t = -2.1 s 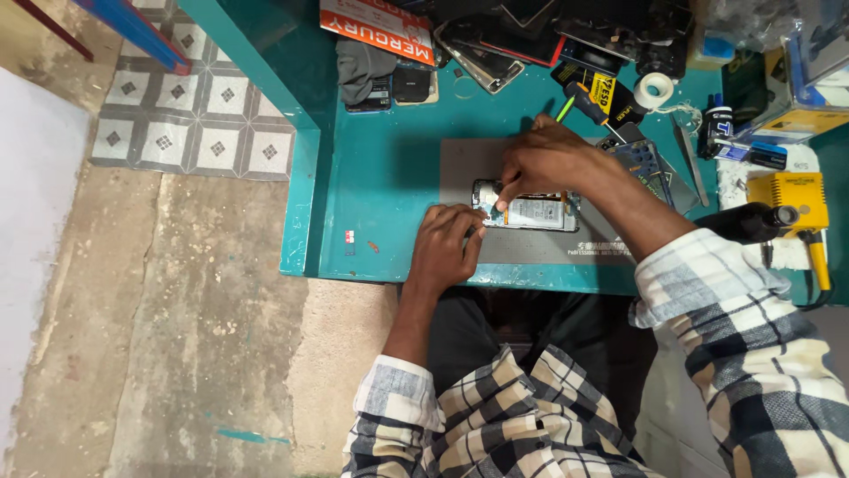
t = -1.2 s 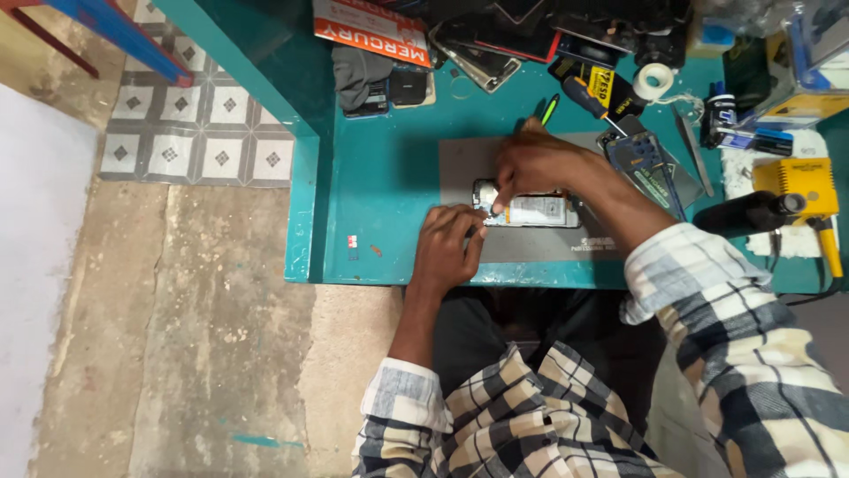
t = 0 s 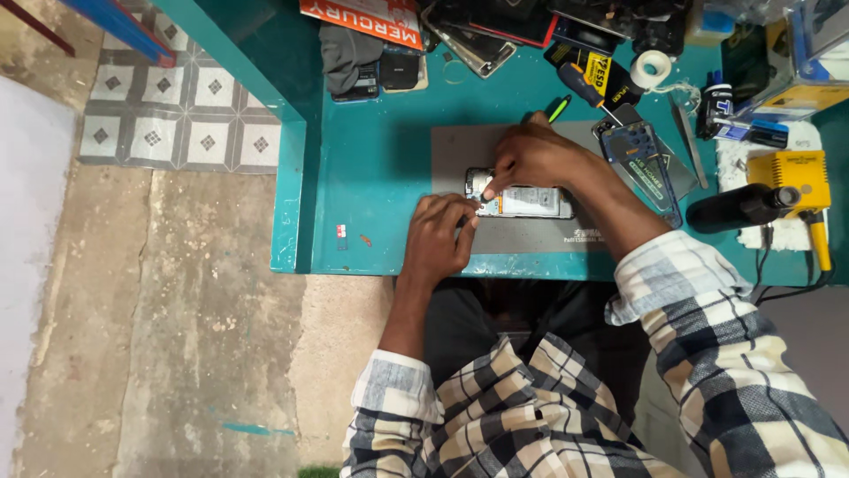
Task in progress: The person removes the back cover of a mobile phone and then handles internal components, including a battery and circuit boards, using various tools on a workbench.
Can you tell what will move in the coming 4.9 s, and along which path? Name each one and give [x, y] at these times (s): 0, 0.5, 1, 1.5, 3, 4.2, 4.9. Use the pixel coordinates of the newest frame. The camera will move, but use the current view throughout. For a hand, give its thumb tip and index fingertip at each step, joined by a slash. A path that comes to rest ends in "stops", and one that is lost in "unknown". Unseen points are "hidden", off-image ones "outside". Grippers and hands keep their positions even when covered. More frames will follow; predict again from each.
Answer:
green and black toothbrush: [537, 133] [543, 135] [571, 147] [565, 150] stops
left hand: [474, 220]/[469, 219] [474, 218]/[469, 218] [478, 215]/[474, 213] [477, 218]/[477, 215] [474, 210]/[476, 195] [473, 202]/[472, 190] [484, 203]/[477, 195]
right hand: [490, 199]/[514, 189] [498, 210]/[507, 197] [527, 164]/[522, 155] [491, 221]/[485, 219] [498, 196]/[497, 196] stops

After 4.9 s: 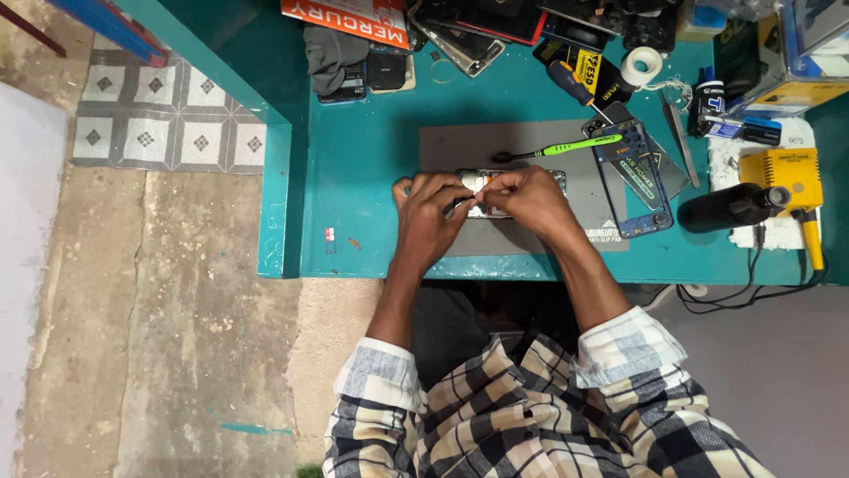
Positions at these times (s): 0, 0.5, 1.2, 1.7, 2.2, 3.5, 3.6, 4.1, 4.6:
left hand: [475, 203]/[468, 195] [473, 204]/[469, 196] [462, 193]/[463, 197] [460, 192]/[460, 197] [456, 197]/[463, 198] [467, 202]/[466, 199] stops
right hand: [485, 197]/[484, 197] [491, 189]/[487, 187] [491, 189]/[491, 185] [493, 204]/[482, 196] [486, 214]/[480, 199] [494, 206]/[482, 198] [497, 205]/[485, 197] [494, 212]/[481, 198] [492, 216]/[480, 201]

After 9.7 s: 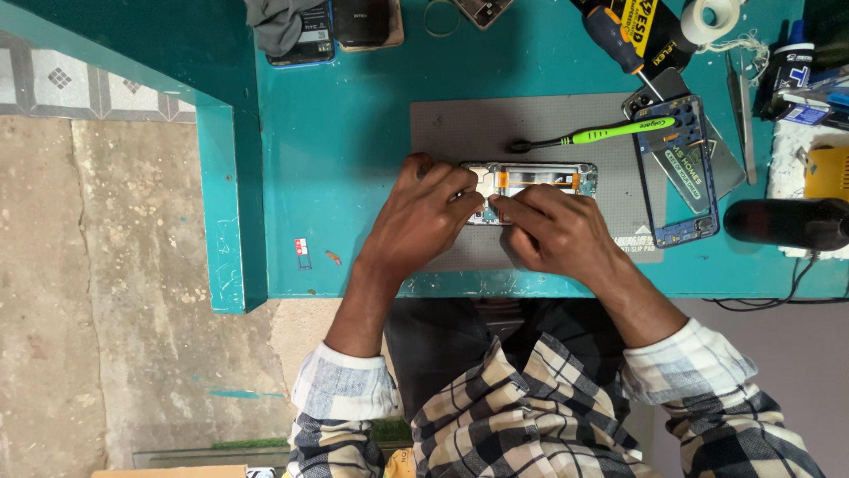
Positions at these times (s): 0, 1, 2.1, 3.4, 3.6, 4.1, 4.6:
right hand: [519, 218]/[497, 200] [507, 224]/[491, 206] [520, 218]/[501, 200] [499, 225]/[498, 214] [520, 215]/[502, 197] [505, 216]/[505, 195] [515, 205]/[500, 186]

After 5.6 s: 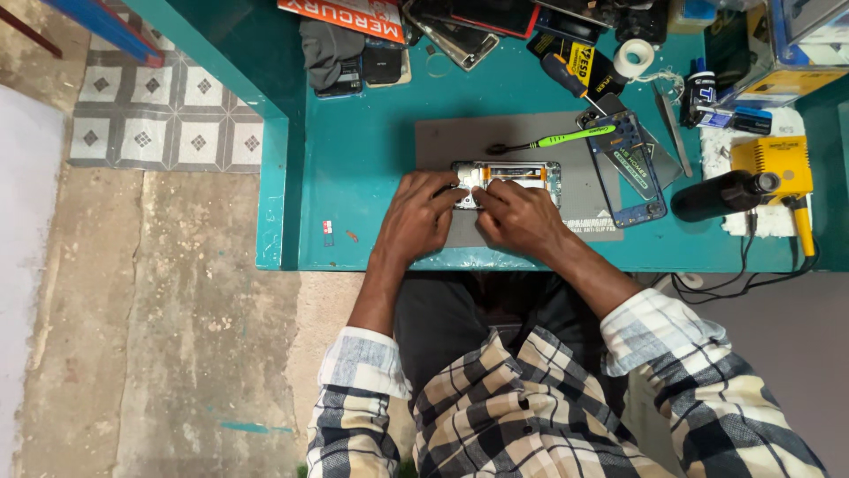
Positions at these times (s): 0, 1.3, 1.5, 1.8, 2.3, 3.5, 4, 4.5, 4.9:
right hand: [486, 212]/[476, 193] [503, 192]/[490, 176] [507, 212]/[510, 164] [510, 219]/[526, 160] [508, 220]/[523, 168] [479, 229]/[479, 178] [468, 215]/[465, 183] [467, 217]/[469, 186] [472, 217]/[475, 177]

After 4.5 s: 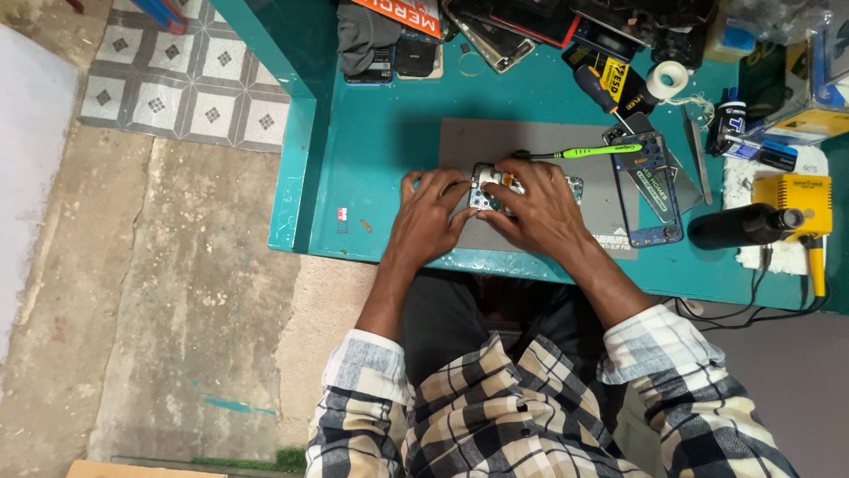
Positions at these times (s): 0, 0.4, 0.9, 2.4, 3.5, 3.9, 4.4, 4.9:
left hand: [473, 213]/[470, 185] [473, 214]/[471, 186] [473, 213]/[472, 188] [482, 218]/[478, 162] stops
right hand: [482, 220]/[488, 189] [486, 221]/[495, 181] [481, 215]/[487, 184] [513, 191]/[493, 192] [488, 215]/[482, 187] [492, 221]/[484, 188] stops

